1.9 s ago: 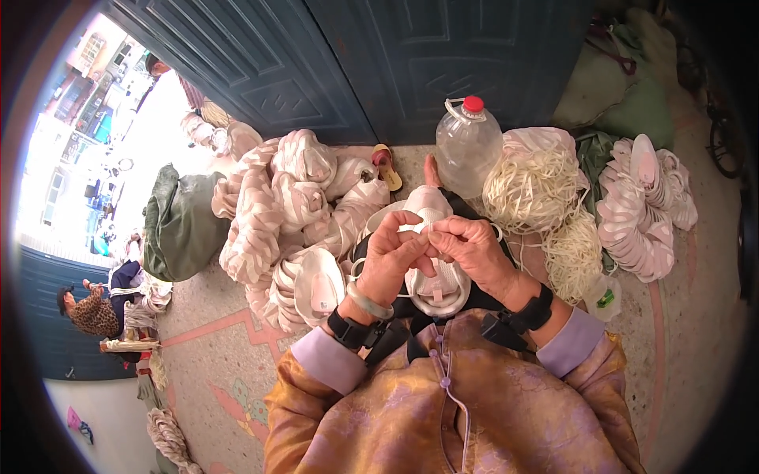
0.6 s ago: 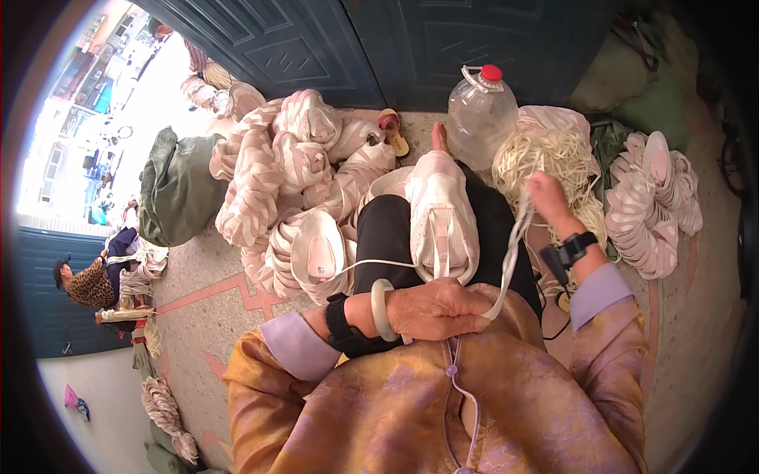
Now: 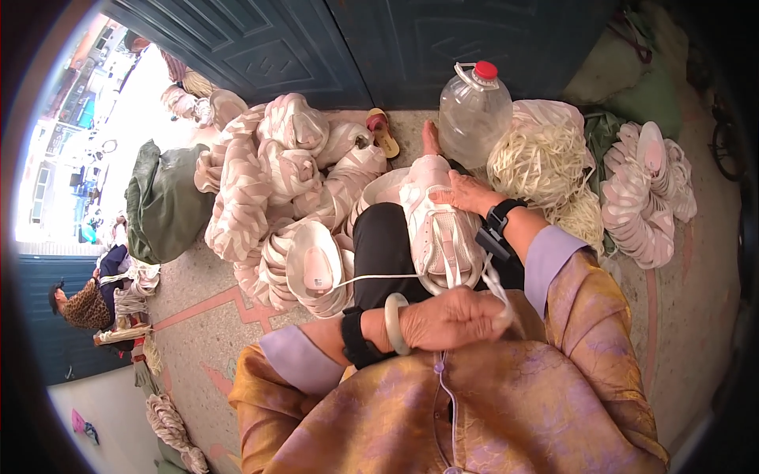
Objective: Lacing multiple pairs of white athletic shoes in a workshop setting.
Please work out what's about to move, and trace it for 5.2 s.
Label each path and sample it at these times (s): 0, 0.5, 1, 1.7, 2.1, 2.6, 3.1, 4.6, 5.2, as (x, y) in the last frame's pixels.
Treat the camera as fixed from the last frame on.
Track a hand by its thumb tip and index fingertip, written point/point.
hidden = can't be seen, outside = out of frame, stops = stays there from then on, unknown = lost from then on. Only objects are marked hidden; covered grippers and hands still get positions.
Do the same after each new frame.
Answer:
white flat shoelace: (493, 284) (514, 293) (476, 264) (472, 275) (471, 274) (469, 278) (488, 226) (435, 221) (430, 223)
left hand: (507, 324)/(487, 334) (527, 342)/(515, 338) (542, 340)/(531, 333) (513, 372)/(501, 361) (511, 371)/(501, 363) (522, 382)/(513, 371) (445, 393)/(433, 379) (360, 247)/(360, 245) (230, 280)/(233, 280)
right hand: (429, 200)/(453, 179) (442, 190)/(461, 173) (457, 253)/(447, 232) (469, 265)/(453, 252) (469, 265)/(452, 250) (449, 237)/(444, 223) (501, 154)/(492, 143) (513, 238)/(510, 232) (631, 242)/(630, 235)

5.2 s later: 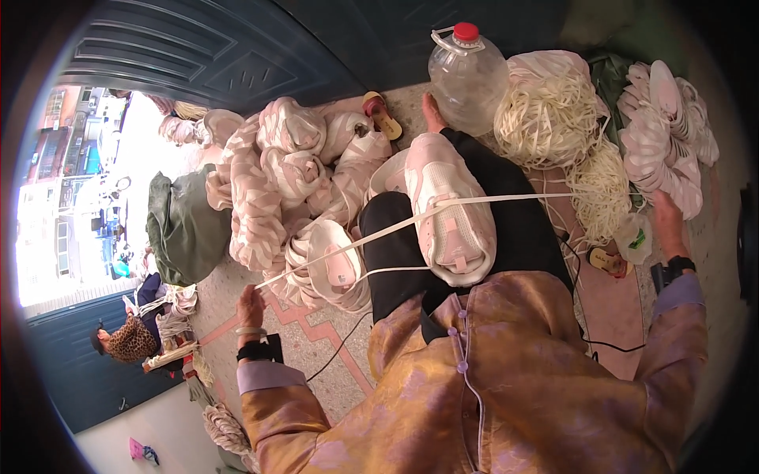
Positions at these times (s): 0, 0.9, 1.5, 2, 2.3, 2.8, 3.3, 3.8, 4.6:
left hand: (257, 291)/(260, 291) (221, 267)/(228, 276) (421, 227)/(424, 241) (418, 222)/(421, 227) (420, 223)/(419, 233) (411, 210)/(415, 208) (418, 208)/(411, 217) (418, 205)/(411, 212) (437, 221)/(417, 206)
right hand: (658, 199)/(656, 191) (714, 187)/(712, 182) (478, 206)/(479, 213) (477, 191)/(480, 193) (472, 196)/(475, 196) (464, 203)/(472, 198) (468, 201)/(477, 199) (469, 201)/(477, 199) (470, 209)/(475, 206)

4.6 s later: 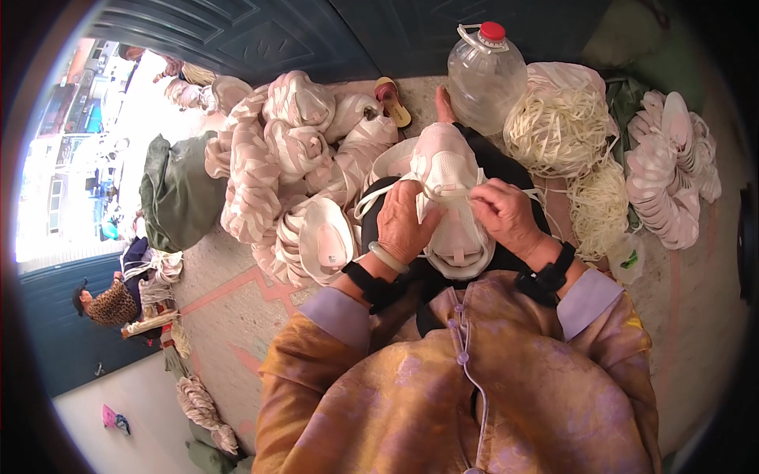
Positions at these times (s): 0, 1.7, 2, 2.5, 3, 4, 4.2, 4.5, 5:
white flat shoelace: (448, 193) (449, 203) (479, 207) (469, 210) (457, 211) (467, 207) (468, 202) (473, 207) (476, 205)
left hand: (439, 210)/(421, 193) (427, 215)/(432, 199) (430, 217)/(433, 199) (412, 188)/(410, 178) (419, 200)/(424, 204) (450, 207)/(453, 203) (455, 205)/(456, 204) (459, 204)/(456, 205) (469, 203)/(460, 203)
right hand: (474, 203)/(479, 200) (485, 221)/(490, 229) (612, 280)/(616, 284) (561, 243)/(564, 233) (489, 232)/(491, 218) (467, 228)/(485, 192) (463, 225)/(473, 192) (476, 218)/(481, 196) (482, 213)/(475, 188)

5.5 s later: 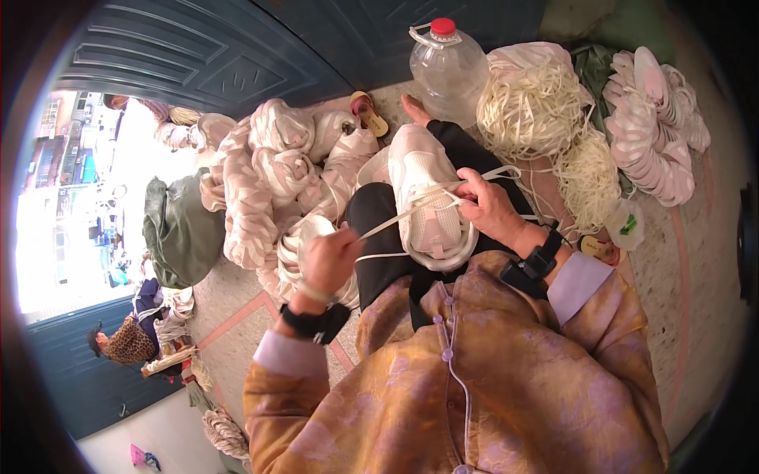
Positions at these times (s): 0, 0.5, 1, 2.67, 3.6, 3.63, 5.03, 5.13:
white flat shoelace: (425, 201) (418, 205) (415, 202) (407, 215) (426, 215) stops
left hand: (359, 245)/(350, 252) (294, 305)/(291, 307) (390, 219)/(387, 216) (289, 410)/(325, 370) (417, 293)/(411, 279) (419, 288)/(413, 274) outside outside
right hand: (462, 202)/(460, 172) (460, 207)/(459, 173) (443, 176)/(454, 187) (460, 240)/(458, 199) (469, 222)/(451, 198) stops

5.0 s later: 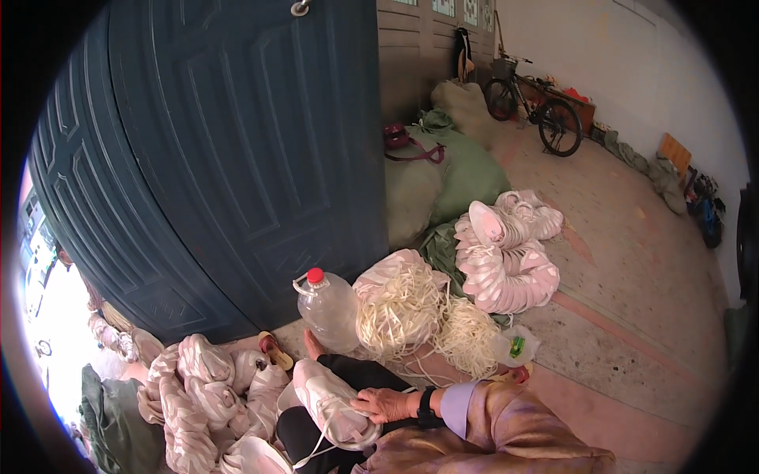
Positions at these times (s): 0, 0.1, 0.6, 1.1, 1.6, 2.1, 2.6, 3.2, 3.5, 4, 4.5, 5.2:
left hand: outside outside outside (294, 431)/(316, 426) (314, 435)/(307, 414) (322, 435)/(317, 419) (315, 425)/(314, 425) (362, 439)/(363, 438) (371, 444)/(370, 443) (326, 449)/(329, 442) (285, 461)/(283, 452) outside
right hand: (371, 416)/(351, 403) (372, 417)/(351, 403) (374, 414)/(352, 399) (373, 424)/(352, 410) (371, 413)/(354, 397) (365, 411)/(364, 400) (361, 394)/(365, 392) (348, 397)/(345, 390) (338, 410)/(334, 404) (308, 400)/(304, 399) (395, 331)/(391, 326) (498, 290)/(490, 285)

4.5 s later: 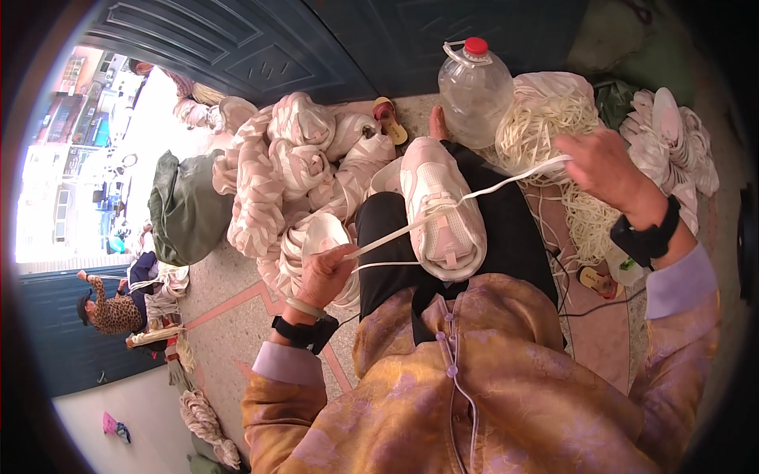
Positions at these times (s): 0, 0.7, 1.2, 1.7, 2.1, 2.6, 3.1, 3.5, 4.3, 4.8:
white flat shoelace: (441, 207) (441, 208) (433, 213) (431, 213) (425, 211) (430, 208) (432, 208) (432, 210) (413, 209) (415, 206)
left hand: (353, 264)/(356, 251) (234, 277)/(232, 277) (270, 255)/(274, 256) (372, 254)/(376, 262) (386, 220)/(396, 221) (391, 222)/(403, 232) (388, 222)/(394, 236) (390, 230)/(392, 238) (406, 222)/(407, 221) (406, 213)/(406, 211)
right hand: (572, 162)/(571, 153) (668, 202)/(665, 190) (569, 226)/(570, 235) (485, 216)/(482, 223) (473, 180)/(466, 179) (472, 200)/(469, 203) (471, 201)/(470, 203) (462, 212)/(465, 212) (439, 239)/(435, 225) (440, 238)/(435, 213)

